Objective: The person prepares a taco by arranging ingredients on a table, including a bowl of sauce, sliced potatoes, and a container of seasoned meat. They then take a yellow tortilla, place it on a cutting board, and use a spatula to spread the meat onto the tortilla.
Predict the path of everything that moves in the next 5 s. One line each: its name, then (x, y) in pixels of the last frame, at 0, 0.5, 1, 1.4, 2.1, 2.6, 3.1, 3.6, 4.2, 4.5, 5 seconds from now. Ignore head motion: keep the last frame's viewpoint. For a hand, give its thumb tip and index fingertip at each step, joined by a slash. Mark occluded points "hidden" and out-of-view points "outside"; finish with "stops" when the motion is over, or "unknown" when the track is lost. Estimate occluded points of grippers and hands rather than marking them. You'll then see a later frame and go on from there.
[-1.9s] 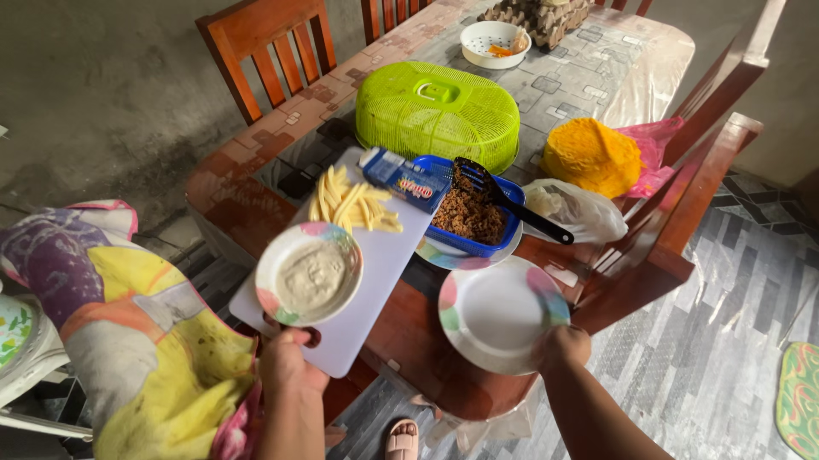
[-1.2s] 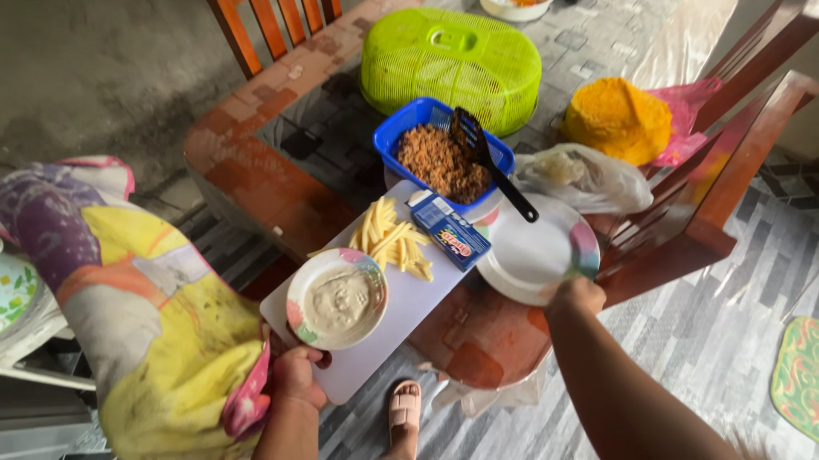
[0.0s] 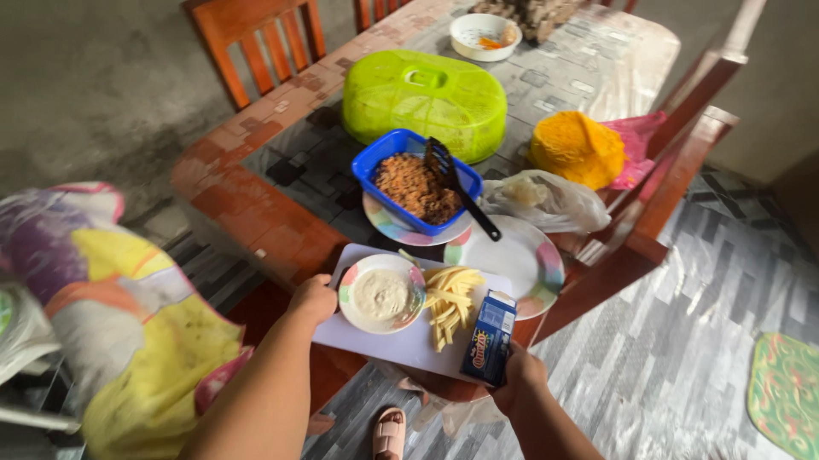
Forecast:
white cutting board: (412, 313) (400, 294) (378, 268) (385, 260) stops
small bowl of white sauce: (381, 294) (370, 268) (356, 238) stops
pile of pale yellow strips: (449, 300) (432, 291) (412, 260) stops
blue cheese box: (490, 337) (460, 335) (426, 311) (434, 297) stops
wooden chair: (262, 339) (262, 339) (262, 339) (207, 325) (169, 330) (136, 375) (77, 457) (313, 372) stops
colorful towel: (115, 326) (115, 326) (115, 326) (123, 336) (88, 351) outside outside outside hidden hidden hidden
left hand: (326, 296)/(328, 278) (283, 228)/(294, 206) (199, 219)/(219, 197) (72, 195)/(78, 193) (30, 211)/(54, 216) outside outside outside (300, 423)/(337, 384) (384, 364)/(397, 343) (364, 142)/(369, 147)
right hand: (513, 342)/(491, 337) (467, 346)/(457, 339) (418, 308)/(424, 310) (185, 367)/(204, 348) (148, 402)/(185, 400) outside outside outside (362, 436)/(376, 424) (467, 378)/(468, 368) (503, 202)/(504, 200)

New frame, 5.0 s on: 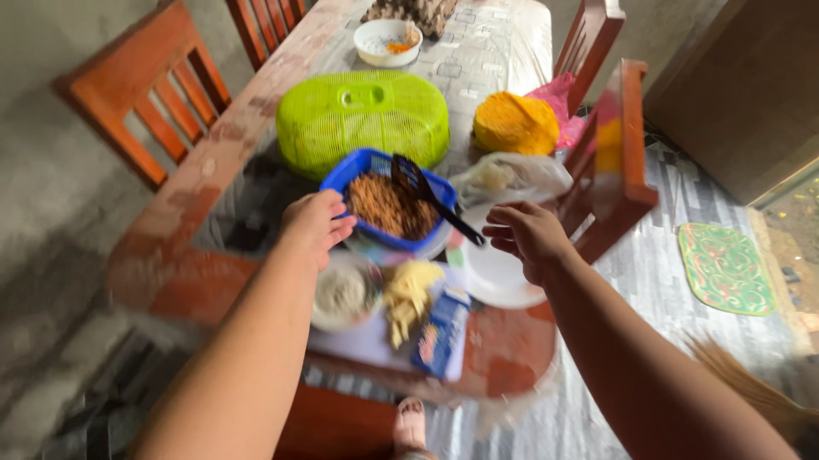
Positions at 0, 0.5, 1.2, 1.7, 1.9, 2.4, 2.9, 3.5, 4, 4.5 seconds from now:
empty white plate with pastel rim: (502, 259) (502, 259) (502, 259) (502, 259) (502, 259) (502, 259) (502, 259) (502, 259) (505, 270) (522, 208)
green mesh food cover: (363, 121) (362, 127) (369, 122) (381, 114) stops
blue basket of minced meat: (388, 202) (388, 202) (388, 202) (388, 202) (388, 202) (378, 204) (356, 181) (367, 184) stops
white underplate with pastel rim: (397, 230) (397, 230) (397, 230) (397, 230) (397, 230) (389, 227) (376, 202) (387, 203) stops
black slotted spatula: (434, 201) (434, 201) (434, 201) (434, 201) (434, 201) (422, 203) (393, 173) (406, 171) stops
left hand: (336, 196)/(338, 197) (302, 131)/(294, 150) (305, 111)/(306, 133) (323, 151)/(314, 155) (322, 209)/(326, 205) (325, 208)/(336, 212) (300, 194)/(305, 191) (363, 207)/(359, 206) (428, 258)/(422, 251) (441, 239)/(435, 236)
right hand: (497, 210)/(494, 207) (422, 127)/(426, 131) (421, 103)/(414, 121) (431, 150)/(431, 151) (455, 182)/(457, 186) (436, 200)/(432, 203) (405, 167)/(409, 163) (484, 228)/(502, 203) (532, 239)/(541, 229) (559, 172)/(562, 168)

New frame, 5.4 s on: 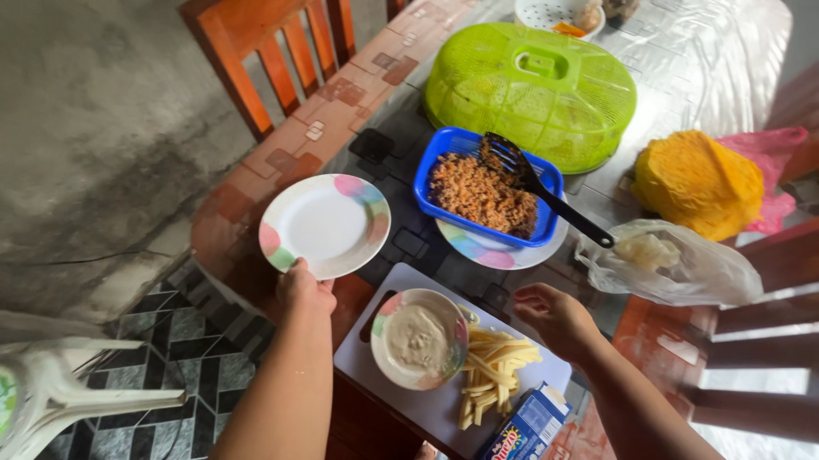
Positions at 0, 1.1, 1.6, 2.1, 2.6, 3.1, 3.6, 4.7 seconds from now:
white cutting board: (450, 371) (492, 389) (522, 414) stops
small bowl of white sauce: (418, 339) (455, 368) (482, 398) stops
pile of pale yellow strips: (494, 371) (533, 385) (606, 430) stops
blue cheese box: (527, 428) (588, 454) (664, 404) outside outside (744, 306) hidden outside
empty white plate with pastel rim: (325, 226) (350, 217) (350, 217) (350, 217) (350, 217) (350, 217) (350, 217) hidden
translucent white plastic bag: (668, 262) (668, 262) (668, 262) (668, 262) (668, 262) (650, 277) (698, 277) outside
left hand: (298, 258)/(297, 255) (408, 334)/(399, 336) (512, 341)/(495, 315) outside (758, 435)/(748, 409) (610, 290)/(611, 293) (760, 320)/(779, 314) outside
right hand: (514, 308)/(515, 296) (577, 393)/(610, 368) (686, 381)/(710, 343) outside outside (731, 305)/(766, 302) (684, 322)/(724, 291) outside

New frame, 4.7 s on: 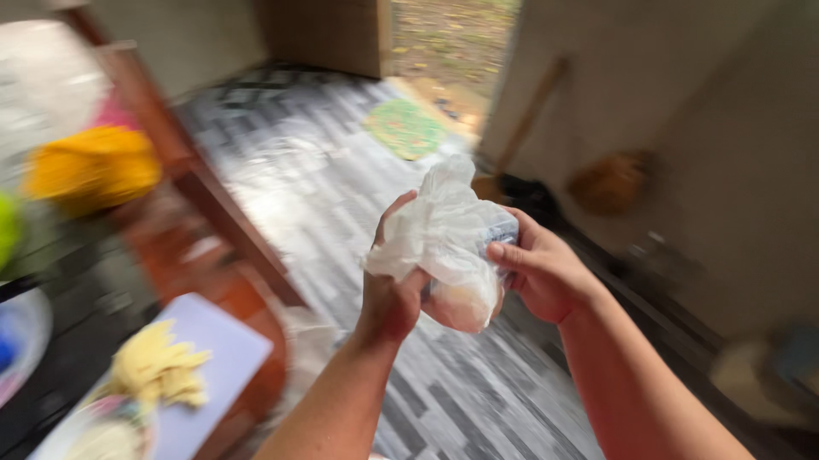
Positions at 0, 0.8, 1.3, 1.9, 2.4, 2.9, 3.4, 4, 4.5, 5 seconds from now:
blue cheese box: (496, 230) outside hidden hidden hidden hidden hidden hidden hidden hidden
translucent white plastic bag: (444, 245) (723, 351) outside outside outside (815, 392) (788, 376) (791, 384) stops
left hand: (434, 250)/(419, 203) (779, 359)/(781, 358) outside outside outside outside (817, 353)/outside outside outside outside
right hand: (493, 248)/(479, 215) (787, 373)/(786, 325) outside outside outside outside (811, 361)/outside (811, 361)/outside outside outside

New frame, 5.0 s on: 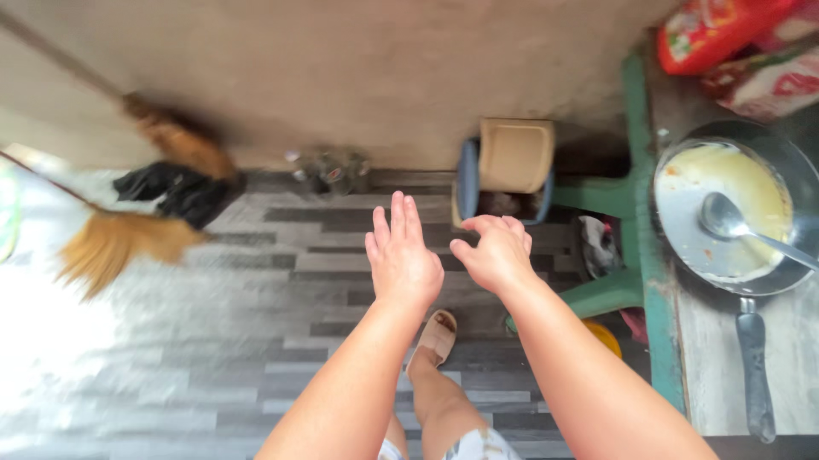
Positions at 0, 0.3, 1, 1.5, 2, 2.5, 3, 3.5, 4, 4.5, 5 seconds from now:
left hand: (423, 256)/(404, 198) (362, 282)/(327, 226) outside outside unknown
right hand: (454, 247)/(468, 226) (388, 275)/(400, 246) outside/(58, 422) outside outside outside outside outside outside outside outside

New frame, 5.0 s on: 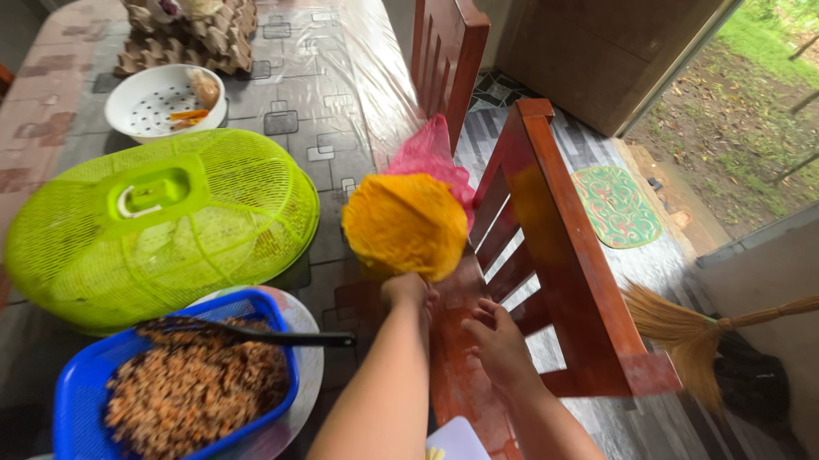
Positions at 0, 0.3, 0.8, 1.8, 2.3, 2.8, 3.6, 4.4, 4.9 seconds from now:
stack of yellow tortillas: (404, 227) (419, 292) (419, 390) (401, 393) stops
pink plastic bag: (433, 166) (454, 222) (480, 315) (474, 324) stops
left hand: (417, 282)/(427, 281) (427, 346)/(434, 348) (394, 448)/(381, 441) outside outside outside outside outside outside
right hand: (468, 321)/(479, 304) (477, 374)/(488, 346) outside/(502, 450) outside outside outside outside/(430, 459) (511, 455)/(499, 438) outside

